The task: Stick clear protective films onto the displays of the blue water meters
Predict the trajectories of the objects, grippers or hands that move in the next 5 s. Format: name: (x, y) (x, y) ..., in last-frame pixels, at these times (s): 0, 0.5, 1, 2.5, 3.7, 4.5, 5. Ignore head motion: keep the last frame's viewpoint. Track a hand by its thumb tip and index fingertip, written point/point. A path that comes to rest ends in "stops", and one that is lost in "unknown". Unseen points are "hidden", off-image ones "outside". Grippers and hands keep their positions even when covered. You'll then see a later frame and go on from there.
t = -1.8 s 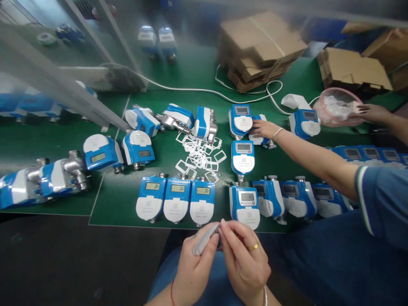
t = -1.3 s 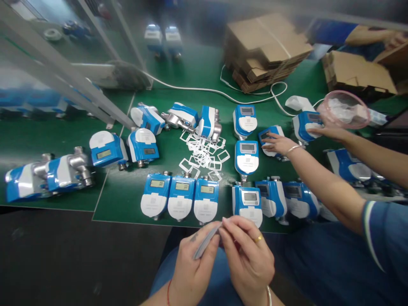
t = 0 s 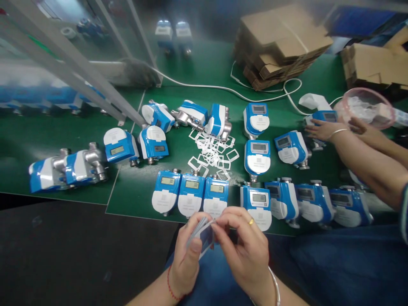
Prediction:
stack of protective films: (201, 235) (178, 215) (176, 184) (156, 200) (201, 206) hidden hidden
clear display film: hidden hidden (194, 176) (183, 197) (220, 195) (246, 190) (237, 192)
white film backing frame: (208, 236) (190, 235) (206, 157) hidden hidden hidden hidden
left hand: (192, 238)/(211, 227) (157, 203)/(184, 203) (171, 172)/(180, 177) (175, 204)/(170, 198) (206, 201)/(204, 197) (203, 207)/(200, 214) (206, 215)/(206, 222)
right hand: (219, 223)/(217, 228) (202, 251)/(196, 258) (208, 155)/(209, 153) (192, 203)/(193, 212) (228, 194)/(226, 204) (248, 190)/(245, 190) (243, 190)/(240, 190)

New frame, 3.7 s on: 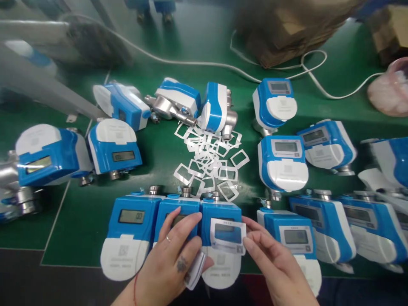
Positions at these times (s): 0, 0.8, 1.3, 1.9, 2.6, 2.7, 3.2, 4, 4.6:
stack of protective films: (196, 269) hidden hidden outside (196, 273) stops
clear display film: (228, 235) (273, 226) (261, 235) (232, 249) (224, 231) stops
left hand: (206, 253)/(200, 246) (199, 270)/(194, 286) (207, 291)/(207, 302) (198, 281)/(191, 286) (211, 260)/(200, 253) (211, 260)/(200, 252) (211, 260)/(200, 253) (211, 262)/(203, 254) (211, 260)/(204, 255)
right hand: (243, 238)/(239, 252) (280, 231)/(270, 224) (274, 235)/(263, 226) (253, 247)/(246, 250) (236, 230)/(236, 243) stops

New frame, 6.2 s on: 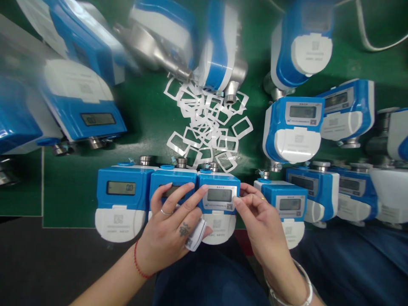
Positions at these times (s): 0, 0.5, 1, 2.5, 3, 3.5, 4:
stack of protective films: (196, 235) (197, 233) (199, 247) (226, 232) (234, 197) (234, 192) (186, 247)
blue water meter: (285, 211) (285, 211) (285, 211) (298, 222) (342, 251) (384, 82) (362, 78)
blue water meter: (218, 208) (218, 208) (218, 208) (254, 216) (263, 189) (263, 184) (266, 187)
clear display film: (220, 198) (220, 198) (218, 198) (266, 206) (274, 176) (273, 171) (279, 176)
left hand: (209, 224)/(201, 219) (210, 225)/(201, 219) (206, 227)/(207, 227) (248, 233)/(224, 226) (250, 188)/(247, 187) (256, 195)/(244, 189) (197, 233)/(186, 230)
right hand: (234, 197)/(236, 210) (234, 198)/(235, 210) (230, 197)/(245, 199) (298, 235)/(284, 212) (341, 256)/(307, 225) (379, 89)/(356, 92) (371, 144)/(340, 135)

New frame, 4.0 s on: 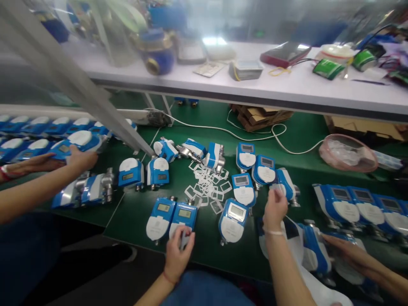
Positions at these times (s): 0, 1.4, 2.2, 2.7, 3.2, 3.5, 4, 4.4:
stack of protective films: (184, 241) (142, 273) (140, 275) (133, 272) (136, 270) (140, 265) (130, 255) (130, 244)
blue water meter: (183, 223) (196, 231) stops
clear display film: hidden hidden hidden hidden hidden hidden (135, 268) (140, 245)
white film backing frame: hidden hidden hidden hidden hidden hidden (140, 268) (157, 260)
left hand: (190, 232)/(185, 233) (155, 269)/(172, 253) (154, 273)/(173, 254) (150, 267)/(168, 251) (150, 268)/(167, 249) (152, 264)/(169, 248) (132, 249)/(153, 248) (148, 260)/(147, 230)
right hand: (260, 195)/(257, 192) (159, 266)/(154, 253) (163, 270)/(149, 262) (157, 270)/(136, 267) (160, 266)/(141, 259) (163, 264)/(147, 256) (156, 261)/(148, 265) (159, 259)/(160, 264)

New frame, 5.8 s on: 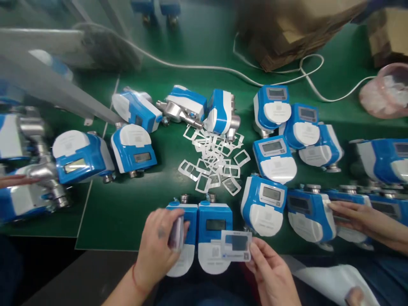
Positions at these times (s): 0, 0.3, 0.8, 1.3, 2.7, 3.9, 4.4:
stack of protective films: (177, 234) (194, 256) (186, 270) (192, 256) stops
clear display film: (237, 246) (222, 233) (226, 236) (219, 228) (217, 225) stops
left hand: (185, 220)/(184, 215) (202, 240)/(200, 240) (195, 248)/(195, 249) (200, 243)/(198, 240) (202, 241)/(203, 238) (203, 241)/(203, 238) (204, 244)/(202, 240)
right hand: (251, 245)/(247, 243) (237, 237)/(234, 235) (237, 234)/(235, 236) (230, 230)/(230, 232) (230, 228)/(230, 233) (228, 223)/(231, 232) (228, 225)/(234, 231)

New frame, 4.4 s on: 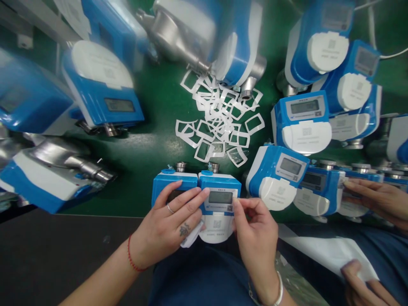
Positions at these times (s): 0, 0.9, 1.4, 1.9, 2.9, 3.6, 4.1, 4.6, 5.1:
stack of protective films: (193, 235) outside outside outside outside outside hidden hidden (135, 211)
clear display film: hidden hidden hidden hidden hidden outside hidden hidden (201, 234)
left hand: (204, 220)/(202, 217) (192, 301)/(214, 266) outside outside outside/(242, 305) outside unknown
right hand: (235, 200)/(239, 207) (245, 252)/(235, 222) outside unknown

